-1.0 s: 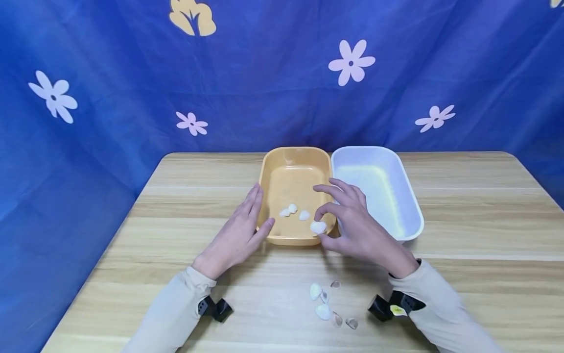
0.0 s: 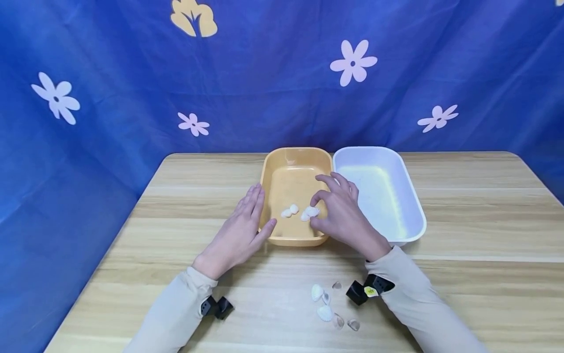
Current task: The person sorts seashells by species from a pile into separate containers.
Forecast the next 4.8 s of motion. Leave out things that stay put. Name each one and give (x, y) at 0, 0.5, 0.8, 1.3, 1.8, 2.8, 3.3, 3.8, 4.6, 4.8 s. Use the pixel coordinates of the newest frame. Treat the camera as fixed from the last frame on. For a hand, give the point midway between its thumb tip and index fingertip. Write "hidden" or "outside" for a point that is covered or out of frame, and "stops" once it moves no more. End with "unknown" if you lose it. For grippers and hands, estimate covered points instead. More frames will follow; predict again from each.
white seashell: (312, 212) (310, 206) (309, 205) (307, 202) (304, 200) (306, 206) stops
white seashell: (325, 313) (325, 313) (325, 313) (325, 313) (325, 313) (325, 313) (325, 313) (325, 311) (334, 321) (333, 323)
right hand: (299, 217) (296, 211) (295, 209) (294, 206) (291, 205) (297, 226) (305, 290) (309, 323) (323, 316) (320, 322)

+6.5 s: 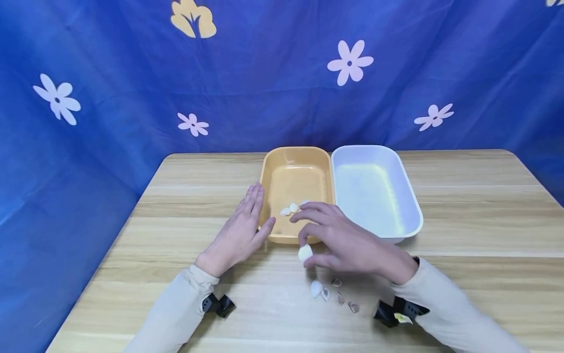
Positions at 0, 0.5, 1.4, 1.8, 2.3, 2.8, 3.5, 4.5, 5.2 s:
white seashell: (305, 253) (296, 200) (292, 191) (298, 193) (305, 196) stops
right hand: (289, 258) (280, 202) (280, 190) (281, 195) (288, 182) (290, 212) (301, 292) stops

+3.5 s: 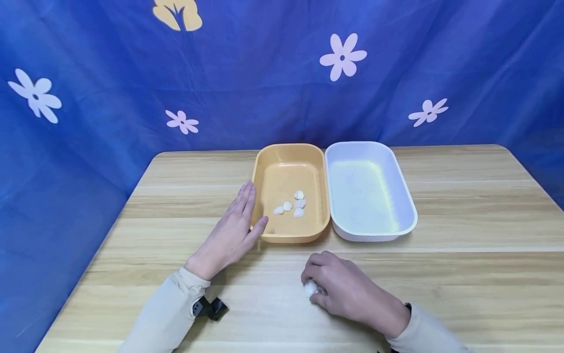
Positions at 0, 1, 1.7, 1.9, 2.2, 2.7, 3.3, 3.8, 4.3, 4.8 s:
white seashell: (310, 288) (307, 287) (306, 289) (305, 289) (305, 285) (305, 280) (306, 279) (294, 263) (289, 236) (286, 225)
right hand: (294, 294) (291, 294) (292, 295) (292, 294) (291, 289) (292, 283) (292, 281) (281, 267) (276, 239) (272, 226)

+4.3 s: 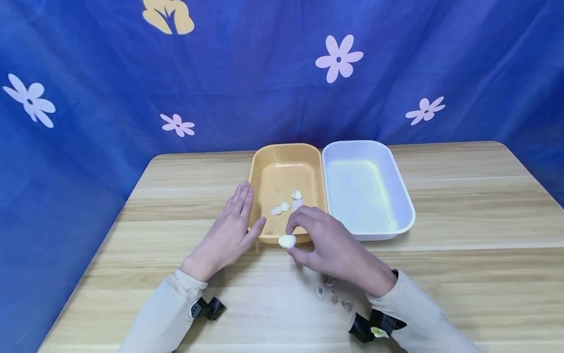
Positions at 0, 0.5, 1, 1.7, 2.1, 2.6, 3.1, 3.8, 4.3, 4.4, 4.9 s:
white seashell: (287, 241) (285, 230) (285, 223) (281, 219) (274, 208) (273, 199) (277, 201) stops
right hand: (274, 244) (271, 232) (272, 225) (268, 222) (261, 210) (259, 202) (263, 204) (273, 218) (316, 296) (324, 306) (330, 312)

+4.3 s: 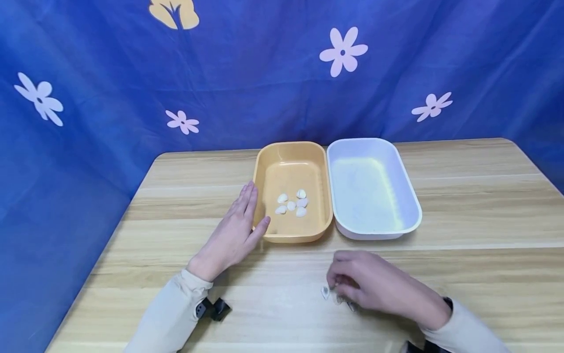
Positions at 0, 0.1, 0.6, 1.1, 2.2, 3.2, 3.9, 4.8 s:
small brown seashell: (350, 306) (350, 306) (350, 305) (351, 301) (369, 267) (369, 197) (362, 194) (357, 198)
right hand: (318, 292) (326, 304) (333, 311) (333, 308) (350, 273) (355, 197) (350, 195) (343, 199)

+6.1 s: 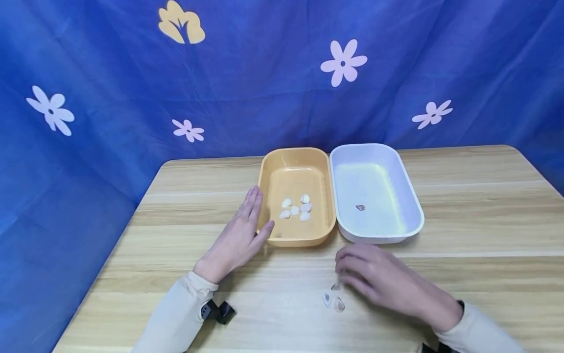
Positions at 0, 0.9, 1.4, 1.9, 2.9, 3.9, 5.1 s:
small brown and cream seashell: (339, 304) (340, 305) (339, 304) (338, 301) (339, 292) (349, 253) (364, 215)
right hand: (326, 276) (324, 310) (323, 309) (322, 304) (323, 295) (334, 254) (348, 216)

